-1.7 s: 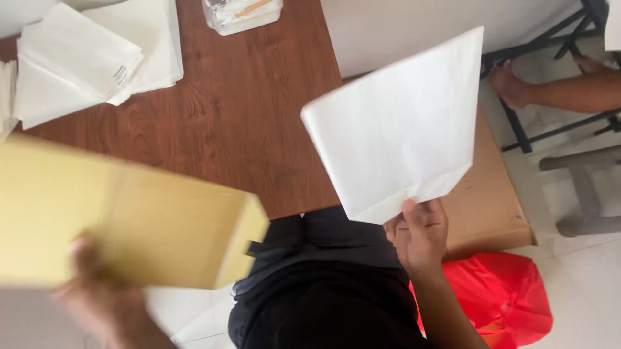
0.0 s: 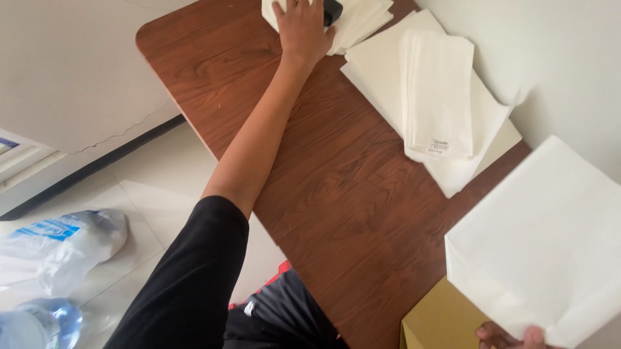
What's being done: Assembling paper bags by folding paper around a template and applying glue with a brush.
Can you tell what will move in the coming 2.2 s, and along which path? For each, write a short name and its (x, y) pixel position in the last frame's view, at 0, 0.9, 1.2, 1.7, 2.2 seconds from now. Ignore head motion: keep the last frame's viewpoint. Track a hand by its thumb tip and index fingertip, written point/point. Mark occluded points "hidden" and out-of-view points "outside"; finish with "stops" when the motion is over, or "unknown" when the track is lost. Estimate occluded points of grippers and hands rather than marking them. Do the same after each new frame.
white paper bag: (543, 247) outside (349, 12) stops
black charger plug: hidden outside outside (339, 16) (339, 16)
right hand: (536, 320)/(566, 289) (332, 7)/(341, 37) (365, 66)/(360, 77) outside outside

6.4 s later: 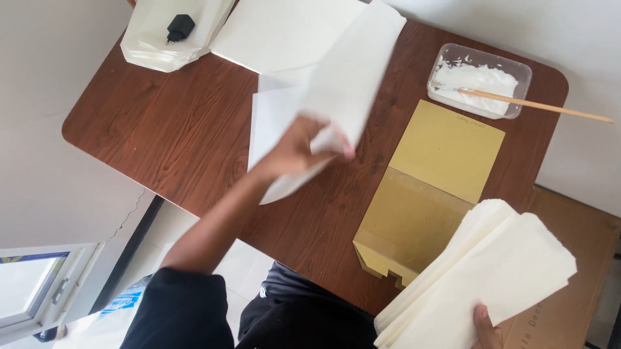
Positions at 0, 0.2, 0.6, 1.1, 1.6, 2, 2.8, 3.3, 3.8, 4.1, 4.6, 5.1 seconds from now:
yellow cardboard template: (432, 189) (432, 189) (432, 189) (432, 189) (432, 189) (432, 189) (432, 189) (431, 225) (438, 261) (439, 273) (448, 277) outside
bundle of printed white paper bags: hidden hidden (474, 294) (484, 293) (448, 66) (289, 17) (317, 44) stops
white paper sheet: (335, 102) (328, 180) (349, 189) (322, 216) (291, 215) (291, 215) (272, 197) (280, 217) (282, 233) (282, 250) (261, 182) (380, 265)
white paper sheet: (296, 126) (333, 151) (320, 156) (333, 182) (296, 179) (296, 179) (286, 165) (296, 168) (296, 189) stops
left hand: (346, 155)/(348, 136) (351, 239)/(356, 238) (335, 238)/(355, 229) (308, 195)/(307, 155) (263, 186)/(258, 146) (240, 162)/(233, 128) (240, 161)/(228, 124) (225, 157)/(214, 128) (275, 279)/(290, 253) (263, 268)/(278, 254) (230, 225)/(239, 216) (387, 330)/(397, 295)

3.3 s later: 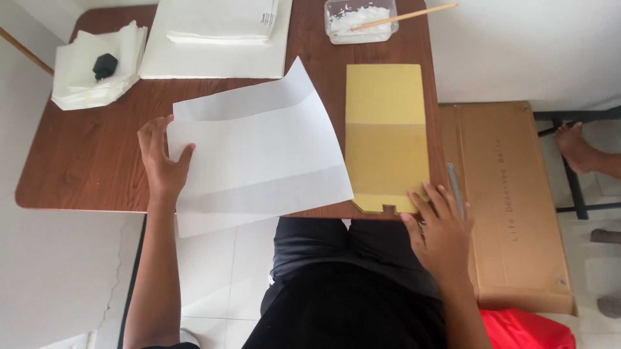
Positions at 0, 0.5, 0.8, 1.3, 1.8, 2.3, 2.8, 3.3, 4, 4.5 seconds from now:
yellow cardboard template: (386, 138) (407, 168) (412, 177) (419, 174) (550, 146) (467, 124) (372, 102) (415, 109) (366, 117) (397, 124)
white paper sheet: (260, 165) (268, 178) (273, 183) (229, 115) (358, 170) (365, 142) (311, 157) (330, 151) (375, 149) (373, 155)
white paper sheet: (257, 131) (264, 144) (264, 144) (264, 144) (264, 144) (264, 144) (264, 144) (203, 136) stops
left hand: (191, 144)/(172, 115) (280, 233)/(282, 196) (264, 216)/(271, 195) (219, 183)/(223, 170) (385, 211)/(380, 180) (331, 162)/(321, 131) (293, 165)/(266, 131) (233, 140)/(210, 117) (328, 201)/(321, 183) (321, 203)/(326, 177)
right hand: (405, 212)/(409, 194) (442, 229)/(445, 222) (446, 228)/(439, 225) (461, 226)/(451, 219) (555, 219)/(550, 193) (513, 193)/(503, 169) (404, 148)/(397, 139) (424, 157)/(422, 151) (400, 157)/(396, 161) (423, 153)/(418, 158)

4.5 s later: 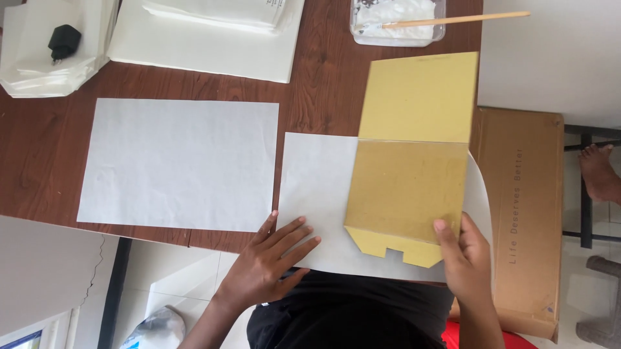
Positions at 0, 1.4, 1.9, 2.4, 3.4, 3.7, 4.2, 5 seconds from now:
yellow cardboard template: (412, 155) (388, 151) (378, 150) (378, 152) (373, 142) stops
left hand: (310, 265)/(319, 241) (319, 231)/(314, 192) (319, 233)/(311, 191) (316, 233)/(311, 191) (315, 234)/(310, 192) (316, 236)/(310, 193) (316, 243)/(312, 196) (317, 237)/(307, 192)
right hand: (439, 221)/(431, 220) (420, 221)/(412, 200) (429, 219)/(415, 189) (404, 235)/(417, 192) (394, 243)/(417, 198) (399, 241)/(415, 197) (385, 184)/(398, 154) (400, 202)/(415, 169)

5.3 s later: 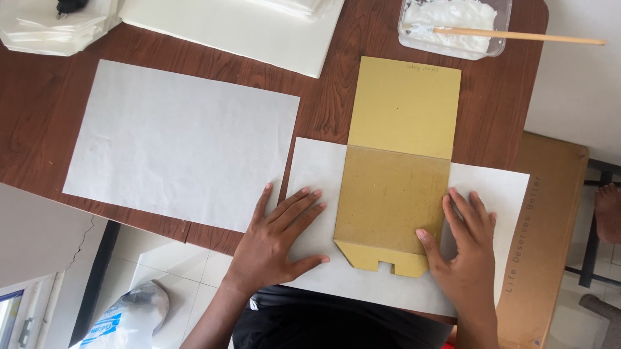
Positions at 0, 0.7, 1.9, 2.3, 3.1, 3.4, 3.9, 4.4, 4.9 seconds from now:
yellow cardboard template: (398, 165) (403, 162) (413, 172) (412, 175) (413, 173) (411, 171) (419, 167) (419, 165) (434, 167)
left hand: (332, 255)/(324, 205) (335, 250)/(329, 205) (330, 249)/(327, 211) (280, 277)/(279, 294) (275, 268)/(257, 269) (271, 267)/(255, 269) (271, 265)/(256, 266) (270, 265)/(256, 268) (270, 269)/(257, 273)
right hand: (421, 233)/(443, 199) (426, 236)/(436, 203) (439, 246)/(444, 214) (437, 244)/(444, 219) (402, 286)/(417, 232) (398, 279)/(418, 230) (408, 277)/(424, 229) (412, 279)/(428, 235) (408, 277)/(428, 236)

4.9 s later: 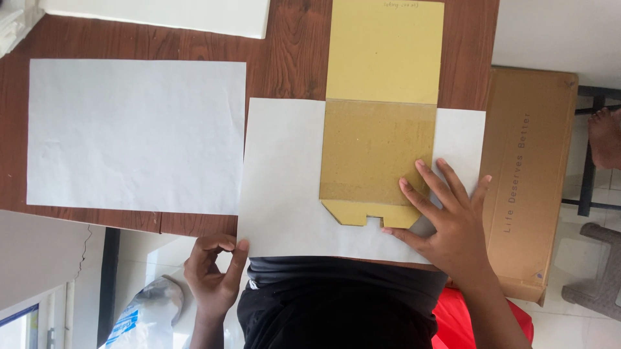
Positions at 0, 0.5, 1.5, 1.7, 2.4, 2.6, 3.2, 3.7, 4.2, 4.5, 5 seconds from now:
white paper sheet: (361, 182) (364, 186) (381, 187) (381, 187) (382, 188) (372, 190) (344, 176) stops
left hand: (244, 245)/(231, 251) (277, 254)/(277, 256) (409, 281)/(408, 268) (411, 284)/(406, 269) (361, 258)/(364, 245) (299, 253)/(285, 240) (231, 219)/(221, 253) (234, 219)/(215, 218) (306, 203)/(291, 158) stops
right hand: (385, 231)/(399, 186) (390, 233)/(397, 189) (405, 213)/(394, 192) (400, 217)/(391, 195) (421, 235)/(415, 218) (414, 232)/(407, 215) (395, 215)/(394, 209) (401, 214)/(398, 211) (397, 222)/(390, 190) (398, 220)/(392, 191) (404, 220)/(399, 194)

